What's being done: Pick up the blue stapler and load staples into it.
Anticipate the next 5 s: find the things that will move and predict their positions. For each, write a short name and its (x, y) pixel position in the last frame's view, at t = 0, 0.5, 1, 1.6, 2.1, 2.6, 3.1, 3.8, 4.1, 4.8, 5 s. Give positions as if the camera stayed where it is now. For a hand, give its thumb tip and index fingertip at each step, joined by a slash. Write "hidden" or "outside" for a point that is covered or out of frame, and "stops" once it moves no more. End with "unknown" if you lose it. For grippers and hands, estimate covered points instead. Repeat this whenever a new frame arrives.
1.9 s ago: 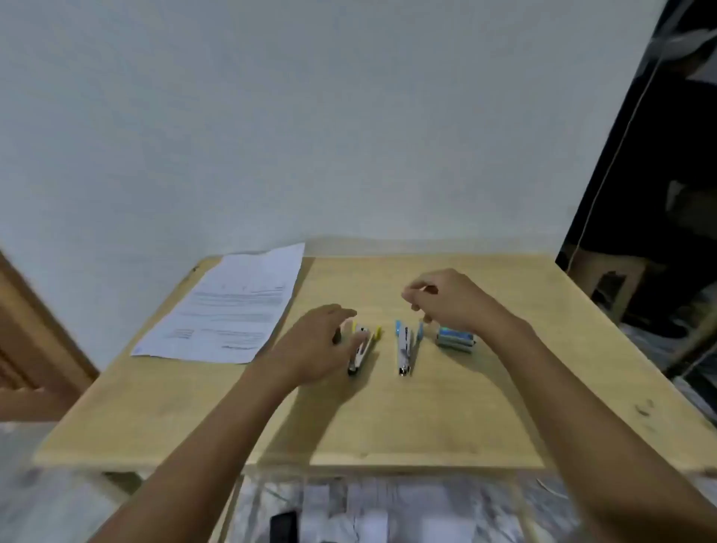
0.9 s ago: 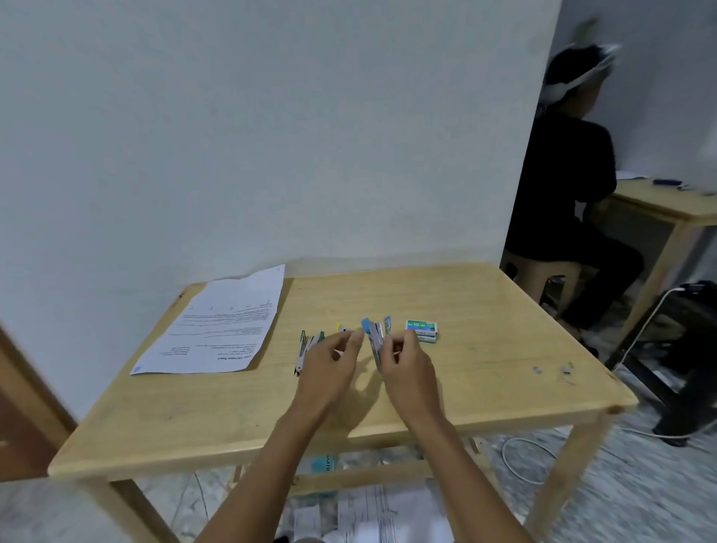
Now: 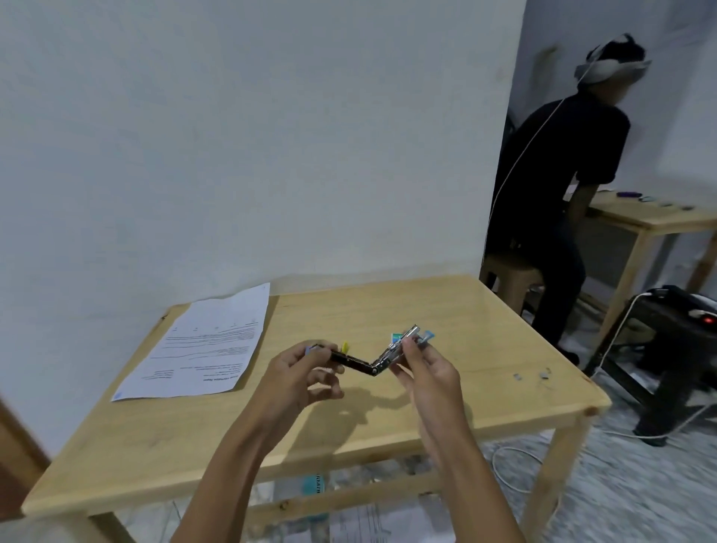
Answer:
blue-tipped stapler: (375, 366) (342, 406) (338, 403) (333, 406) (337, 401) (339, 379) (332, 368) (316, 404) (331, 387) (307, 404) (307, 404)
green and blue staple box: (399, 338) (399, 338) (399, 338) (399, 338) (399, 338) (399, 338) (399, 338) (399, 338) (405, 339) (407, 397) (409, 396)
left hand: (331, 349)/(339, 355) (351, 350)/(367, 368) (348, 355)/(372, 359) (333, 359)/(350, 369) (333, 357)/(354, 360) (346, 364)/(346, 385) (341, 359)/(341, 380) (335, 380)/(320, 409) (335, 375)/(327, 395) (407, 404)/(393, 372) (407, 400)/(395, 380)
right hand: (405, 339)/(393, 342) (354, 341)/(343, 336) (351, 347)/(348, 336) (344, 387)/(349, 392) (348, 381)/(341, 371) (369, 373)/(348, 366) (345, 370)/(334, 354) (369, 358)/(364, 368) (404, 340)/(408, 322) (408, 403)/(402, 383) (410, 402)/(418, 373)

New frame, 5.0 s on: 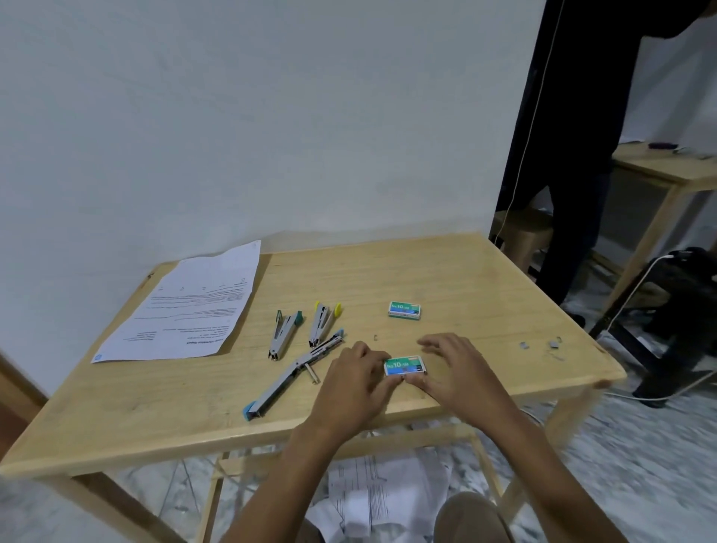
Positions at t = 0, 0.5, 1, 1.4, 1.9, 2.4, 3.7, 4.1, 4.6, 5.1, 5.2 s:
blue-tipped stapler: (296, 371) (296, 371) (296, 371) (296, 371) (296, 371) (296, 371) (296, 371) (296, 371) (296, 371) (325, 344) (325, 344)
green and blue staple box: (404, 365) (403, 366) (411, 366) (397, 372) (394, 369) (393, 368) (385, 373) (387, 372) (367, 367) stops
strip of staples: hidden hidden hidden hidden hidden hidden (387, 370) (398, 359) (401, 337) (380, 352) (375, 349)
left hand: (402, 369)/(391, 347) (402, 371)/(393, 350) (390, 370)/(388, 353) (393, 371)/(391, 357) (394, 371)/(390, 358) (393, 370)/(390, 362) (392, 369)/(388, 355) (394, 371)/(387, 363) (368, 346)/(374, 330) (323, 344)/(311, 348) (318, 346)/(308, 350)
right hand: (405, 371)/(416, 341) (405, 373)/(414, 343) (419, 375)/(416, 351) (387, 359)/(386, 356) (390, 361)/(393, 358) (389, 364)/(389, 358) (382, 357)/(385, 356) (389, 336)/(387, 346) (396, 334)/(393, 324) (380, 349)/(376, 345) (379, 349)/(371, 345)

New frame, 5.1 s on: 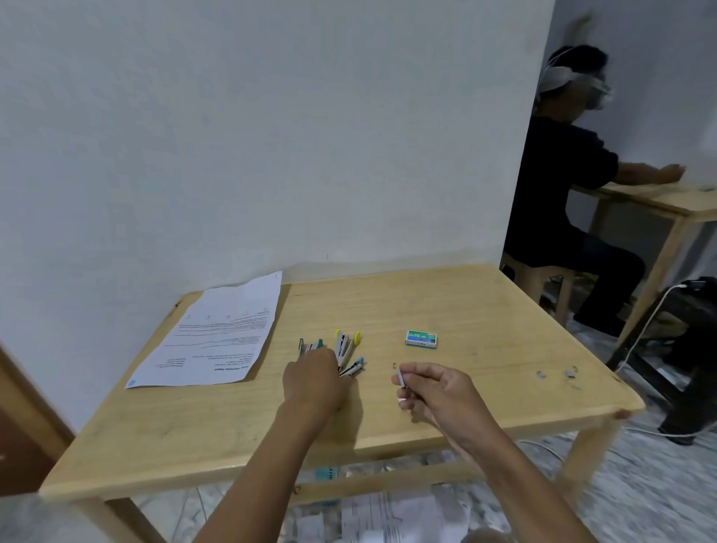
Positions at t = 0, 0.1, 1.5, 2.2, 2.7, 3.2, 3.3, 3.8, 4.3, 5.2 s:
blue-tipped stapler: (346, 372) (346, 372) (327, 405) stops
strip of staples: (401, 380) (397, 376) (348, 367) (346, 367) (342, 371) (342, 373) (341, 372) hidden hidden hidden
left hand: (344, 371)/(333, 375) (339, 373)/(331, 377) (342, 377)/(363, 371) (342, 376)/(361, 369) (340, 374)/(360, 373) stops
right hand: (401, 377)/(397, 372) (400, 376)/(393, 373) (349, 363)/(342, 357) (346, 361)/(339, 350) (343, 363)/(342, 356) (342, 362)/(340, 360) (344, 358)/(341, 356) (354, 380)/(342, 375) (351, 367)/(348, 355) (347, 368)/(344, 367)

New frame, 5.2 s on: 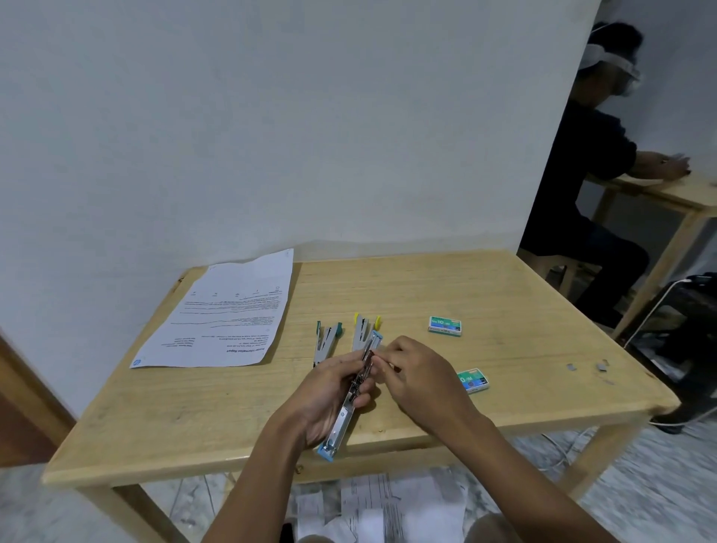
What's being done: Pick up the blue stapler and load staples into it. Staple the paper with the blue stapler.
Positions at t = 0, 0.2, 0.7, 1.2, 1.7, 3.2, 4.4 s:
blue-tipped stapler: (352, 395) (352, 393) (350, 374) (392, 375) (362, 370) (360, 310) (398, 315)
printed white paper sheet: (223, 312) (223, 312) (223, 312) (223, 312) (223, 312) (230, 292) (281, 366)
left hand: (368, 361)/(388, 367) (365, 354)/(376, 365) (340, 339)/(352, 336) (388, 367)/(413, 360) (348, 354)/(355, 352) (177, 324)/(178, 317) (187, 332)/(242, 347)
right hand: (376, 356)/(369, 353) (395, 357)/(386, 352) (369, 441)/(372, 412) (402, 333)/(379, 337) (374, 329)/(365, 327) (317, 283)/(325, 296) (377, 307)/(366, 319)

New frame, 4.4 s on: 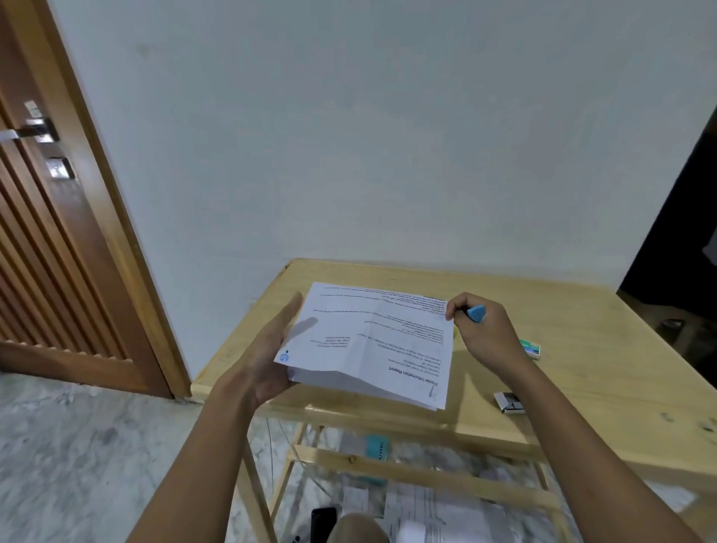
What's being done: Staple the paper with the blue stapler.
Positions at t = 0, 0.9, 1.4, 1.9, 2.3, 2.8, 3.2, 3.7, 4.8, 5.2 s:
blue-tipped stapler: (478, 321) (432, 366) (411, 385) (403, 392) (397, 398) (395, 389) (399, 391) (400, 392) (473, 374) (461, 302)
printed white paper sheet: (372, 341) (354, 320) (335, 329) (340, 329) (330, 326) (345, 325) (348, 329) (346, 327) (321, 317) (320, 309)
left hand: (307, 299)/(341, 322) (340, 337)/(364, 348) (356, 348)/(361, 345) (365, 353)/(367, 355) (362, 350)/(365, 355) (367, 354)/(369, 356) (365, 352)/(369, 357) (363, 351)/(370, 361) (351, 336)/(325, 332) (355, 326)/(329, 328)
right hand: (459, 311)/(448, 319) (400, 334)/(399, 331) (404, 349)/(392, 359) (389, 351)/(374, 356) (382, 358)/(369, 370) (382, 350)/(373, 360) (380, 350)/(369, 359) (378, 348)/(371, 358) (456, 347)/(461, 341) (455, 307)/(471, 314)

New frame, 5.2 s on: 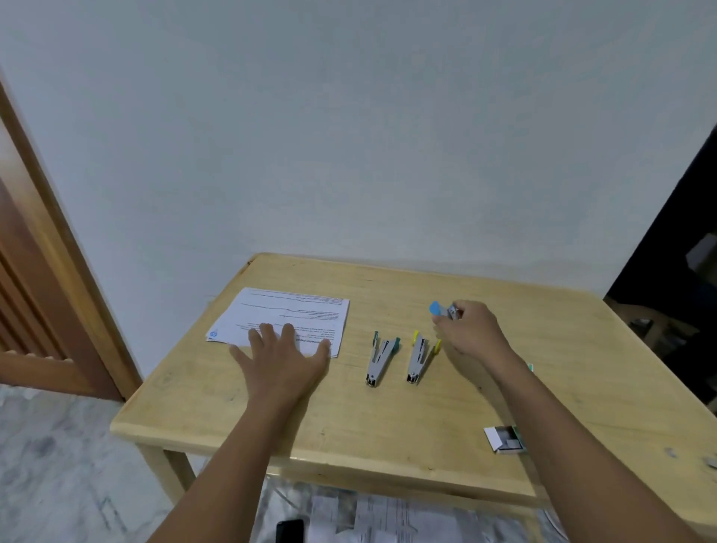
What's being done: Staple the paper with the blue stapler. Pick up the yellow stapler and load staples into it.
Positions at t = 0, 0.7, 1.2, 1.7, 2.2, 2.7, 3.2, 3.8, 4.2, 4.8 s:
blue-tipped stapler: (447, 313) (435, 305) (432, 285) stops
yellow-tipped stapler: (421, 358) (421, 358) (421, 358) (421, 358) (433, 364) (429, 395) (440, 430) (455, 456) (425, 494) (424, 479)
left hand: (325, 340)/(294, 339) (323, 338)/(292, 331) (324, 337)/(295, 332) (324, 337)/(293, 332) (329, 331)/(305, 314) (407, 339)/(421, 361) (426, 369)/(429, 406) (419, 456)/(435, 490) (434, 412)/(464, 441) (426, 391)/(436, 454)
right hand: (440, 319)/(458, 328) (446, 321)/(444, 313) (440, 297)/(433, 294) (433, 324)/(443, 332) (437, 346)/(439, 367) (425, 359)/(433, 347) (433, 388)/(437, 381) (521, 385)/(486, 361) (452, 395)/(464, 357) (433, 403)/(429, 388)

